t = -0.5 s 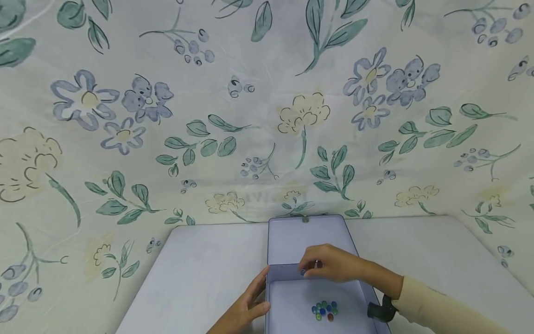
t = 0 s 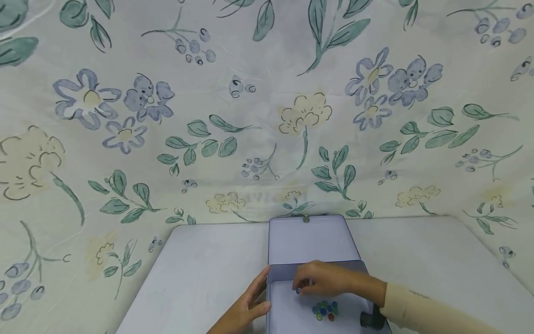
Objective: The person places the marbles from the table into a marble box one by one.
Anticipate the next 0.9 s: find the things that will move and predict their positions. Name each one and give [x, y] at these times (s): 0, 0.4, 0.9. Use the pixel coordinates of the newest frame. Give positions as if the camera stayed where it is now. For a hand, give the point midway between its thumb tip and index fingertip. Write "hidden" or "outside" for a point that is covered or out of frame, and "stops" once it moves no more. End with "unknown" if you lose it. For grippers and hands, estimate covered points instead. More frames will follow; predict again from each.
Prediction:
blue glass marble: [298, 290] [297, 302] hidden
right hand: [283, 291] [285, 299] [286, 302]

